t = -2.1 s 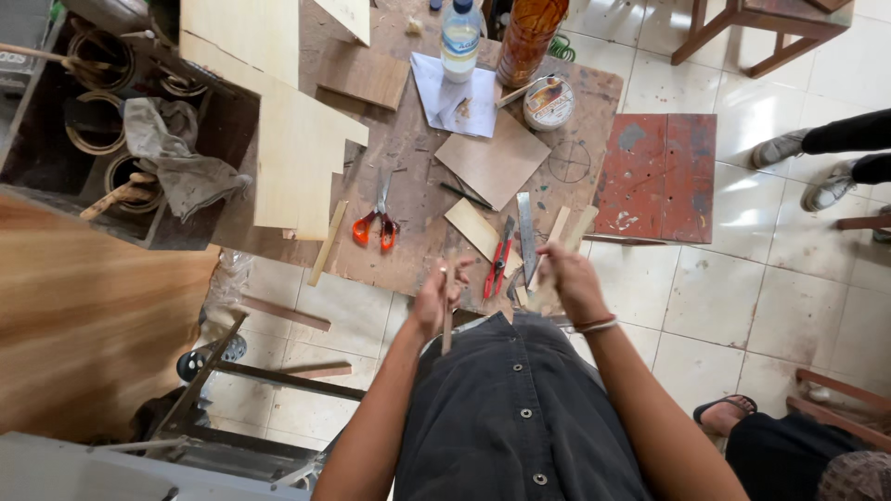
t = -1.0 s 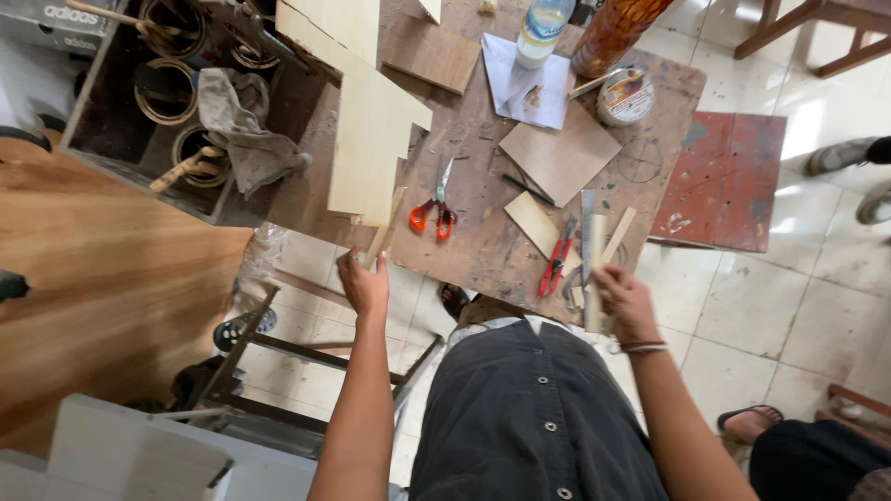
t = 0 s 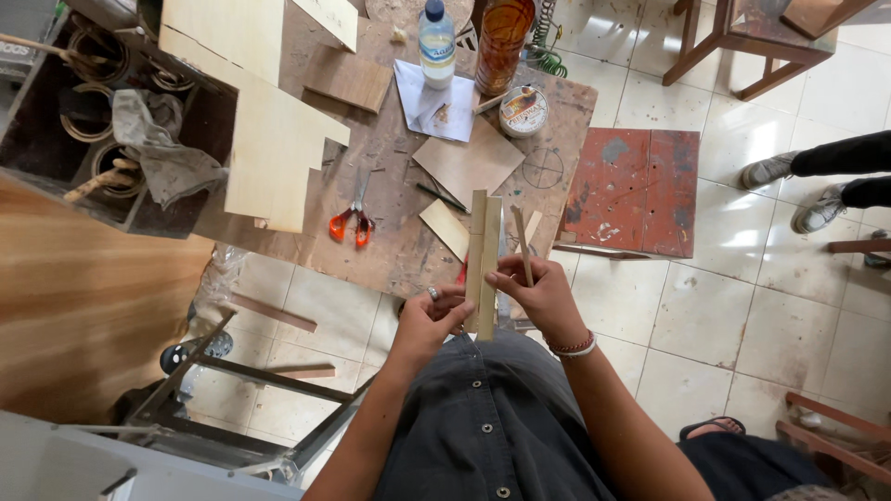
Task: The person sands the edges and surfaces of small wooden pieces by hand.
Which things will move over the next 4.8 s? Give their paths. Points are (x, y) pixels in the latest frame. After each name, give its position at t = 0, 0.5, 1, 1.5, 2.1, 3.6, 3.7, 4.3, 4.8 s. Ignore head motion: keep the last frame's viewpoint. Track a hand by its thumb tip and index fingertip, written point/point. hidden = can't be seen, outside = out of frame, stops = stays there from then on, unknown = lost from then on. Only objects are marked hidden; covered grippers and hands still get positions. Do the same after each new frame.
thin wooden strip: (475, 260) (504, 268) (496, 256) (477, 250) (495, 260) (478, 298) (480, 299) (480, 304) (492, 309)
thin wooden strip: (489, 267) (511, 262) (506, 259) (491, 256) (506, 266) (495, 306) (497, 307) (494, 311) (504, 317)
thin wooden strip: (523, 246) (552, 236) (549, 239) (542, 278) (521, 273) (507, 315) (508, 316) (506, 317) (518, 324)
left hand: (474, 304)/(470, 294) (512, 319)/(500, 302) (502, 310)/(493, 290) (491, 303)/(486, 289) (500, 314)/(496, 297) (499, 359)/(492, 343) (502, 358)/(493, 342) (501, 368)/(492, 358) (502, 375)/(497, 363)
right hand: (483, 278)/(491, 273) (513, 267)/(518, 260) (506, 267)/(513, 260) (542, 264)/(518, 262) (512, 268)/(516, 248) (485, 326)/(486, 323) (488, 330)/(488, 326) (487, 330)/(484, 326) (489, 315)/(482, 318)

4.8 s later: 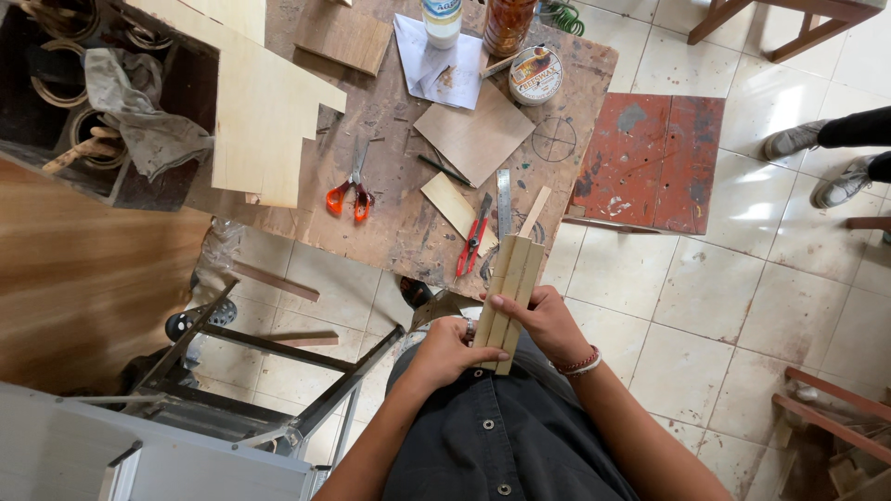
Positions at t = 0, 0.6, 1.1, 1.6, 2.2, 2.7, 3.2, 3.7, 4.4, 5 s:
square plywood panel: (473, 132) (473, 132) (473, 132) (473, 132) (473, 132) (473, 132) (473, 132) (473, 132) (469, 133) (440, 207)
thin wooden strip: (493, 299) (515, 297) (526, 312) (415, 265) (422, 273) (498, 287) (548, 293) (662, 402) (608, 447) (637, 294)
thin wooden strip: (505, 302) (528, 303) (538, 317) (429, 266) (437, 273) (510, 292) (557, 297) (659, 406) (604, 449) (636, 299)
thin wooden strip: (519, 309) (540, 311) (549, 327) (444, 269) (452, 276) (521, 299) (561, 306) (644, 408) (592, 440) (625, 288)
thin pinkish wooden strip: (533, 214) (533, 214) (533, 214) (533, 214) (527, 238) stops
left hand: (501, 361)/(497, 347) (510, 357)/(507, 344) (523, 373)/(518, 359) (451, 316)/(438, 313) (457, 326)/(447, 321) (493, 348)/(489, 341) (502, 323)/(503, 323) (445, 187)/(431, 180) (443, 141)/(409, 128) (391, 241)/(382, 235)
right hand: (490, 300)/(483, 302) (515, 296)/(511, 307) (525, 307)/(522, 318) (529, 266)/(528, 271) (515, 262)/(528, 265) (513, 268)/(510, 291) (552, 275)/(539, 278) (650, 390)/(639, 396) (589, 444)/(589, 462) (626, 284)/(618, 282)

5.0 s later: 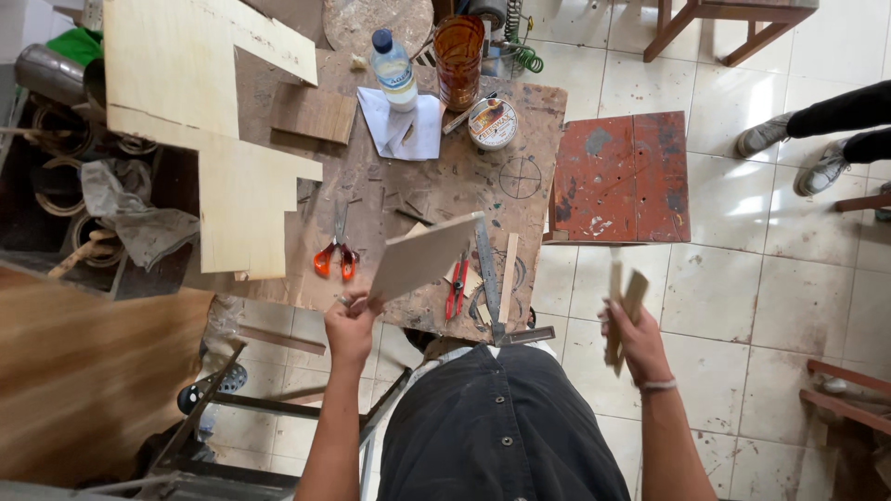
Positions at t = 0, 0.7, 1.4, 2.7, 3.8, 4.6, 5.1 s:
square plywood panel: (422, 257) (463, 274) (443, 258) (468, 271) (472, 270) stops
thin wooden strip: (626, 313) (554, 273) (540, 285) (559, 286) (564, 277) (569, 272) (570, 268)
thin wooden strip: (626, 319) (560, 274) (548, 285) (561, 287) (566, 278) (572, 273) (572, 269)
thin wooden strip: (614, 309) (554, 273) (525, 294) (527, 290) (531, 291) (531, 283) (531, 279)
left hand: (381, 295)/(372, 290) (403, 333)/(352, 306) (454, 315)/(448, 319) (465, 335)/(459, 330) (476, 335)/(469, 329) (482, 334)/(476, 331) (477, 327)/(472, 328)
right hand: (614, 305)/(607, 303) (526, 253)/(533, 253) (527, 272)/(515, 279) (531, 268)/(526, 277) (530, 262)/(511, 264) (536, 259)/(520, 258) (534, 254)/(520, 253)

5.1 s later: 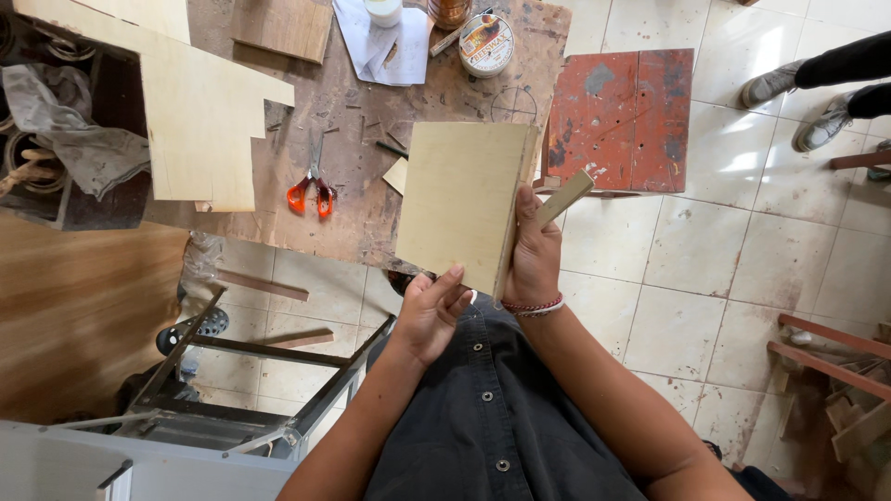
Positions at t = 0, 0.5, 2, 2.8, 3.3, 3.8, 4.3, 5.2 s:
square plywood panel: (461, 206) (456, 209) (454, 223) (457, 222) (449, 219) stops
thin wooden strip: (558, 203) (536, 211) (517, 255) (543, 241) (540, 222) stops
thin wooden strip: (561, 205) (540, 214) (520, 257) (546, 244) (542, 223) stops
thin wooden strip: (517, 216) (489, 218) (468, 254) (489, 253) (499, 234) (504, 231) (500, 233) (512, 234)
left hand: (457, 268)/(453, 271) (444, 277)/(443, 282) (447, 288)/(460, 288) (447, 288)/(450, 292) (444, 278)/(439, 283) (448, 277)/(443, 278) (446, 280)/(442, 279) (450, 286)/(440, 283)
right hand: (520, 187)/(505, 186) (496, 197)/(491, 191) (470, 236)/(474, 229) (491, 235)/(501, 231) (505, 209)/(500, 212) (508, 205)/(499, 205) (503, 204)/(494, 204) (517, 217)/(496, 237)

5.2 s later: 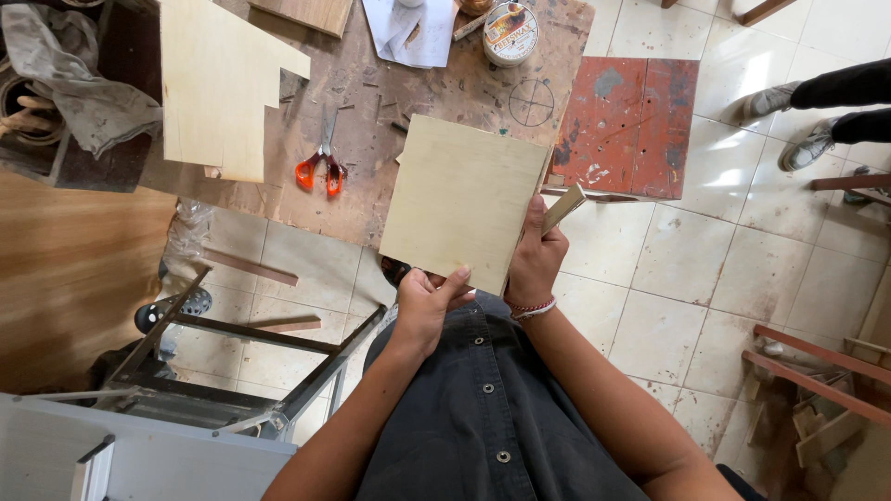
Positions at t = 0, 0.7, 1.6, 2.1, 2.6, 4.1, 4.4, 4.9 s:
square plywood panel: (464, 203) (387, 185) (391, 196) (380, 185) (455, 202) (350, 251) (352, 256) (406, 244)
thin wooden strip: (558, 212) (536, 229) (497, 237) (509, 228) (537, 240) (447, 175) (435, 179) (435, 179)
thin wooden strip: (561, 213) (539, 230) (502, 240) (512, 232) (536, 240) (459, 185) (458, 192) (457, 200)
thin wooden strip: (529, 223) (531, 236) (510, 253) (511, 244) (536, 240) (472, 219) (473, 225) (469, 209)
left hand: (462, 271)/(450, 269) (411, 246)/(402, 252) (389, 236)/(378, 238) (386, 242)/(381, 241) (407, 251)/(415, 242) (307, 233)/(305, 230) (316, 232)/(314, 227) (371, 212)/(366, 236)
right hand: (536, 205)/(512, 225) (548, 195)/(517, 183) (499, 213)/(497, 223) (509, 210)/(494, 224) (521, 205)/(528, 212) (453, 187)/(455, 183) (462, 177)/(462, 168) (464, 200)/(455, 185)

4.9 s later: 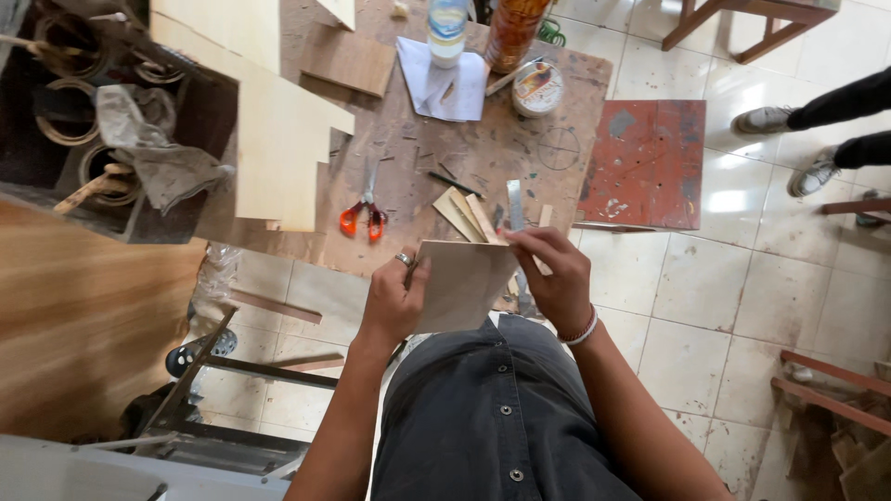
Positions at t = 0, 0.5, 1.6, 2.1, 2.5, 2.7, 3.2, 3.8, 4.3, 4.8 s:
square plywood panel: (459, 284) (553, 300) (589, 303) (586, 298) (593, 299) (604, 306) (649, 323) (637, 322) (560, 280) (565, 321)
thin wooden strip: (522, 250) (615, 277) (623, 310) (615, 308) (627, 310) (630, 317) (665, 346) (629, 332) (725, 243) (624, 262)
left hand: (427, 256)/(421, 278) (537, 290)/(544, 277) (569, 312)/(584, 292) (553, 306)/(569, 300) (553, 307)/(558, 300) (558, 307)/(564, 300) (577, 354)/(575, 347) (566, 330)/(571, 328) (460, 274)/(458, 266) (508, 303)/(502, 277)
right hand: (516, 242)/(509, 229) (584, 269)/(576, 269) (586, 304)/(582, 306) (583, 300)/(574, 301) (599, 300)/(590, 303) (602, 309)/(595, 305) (778, 320)/(739, 286) (664, 339)/(695, 303) (691, 288)/(690, 277) (661, 289)/(660, 278)

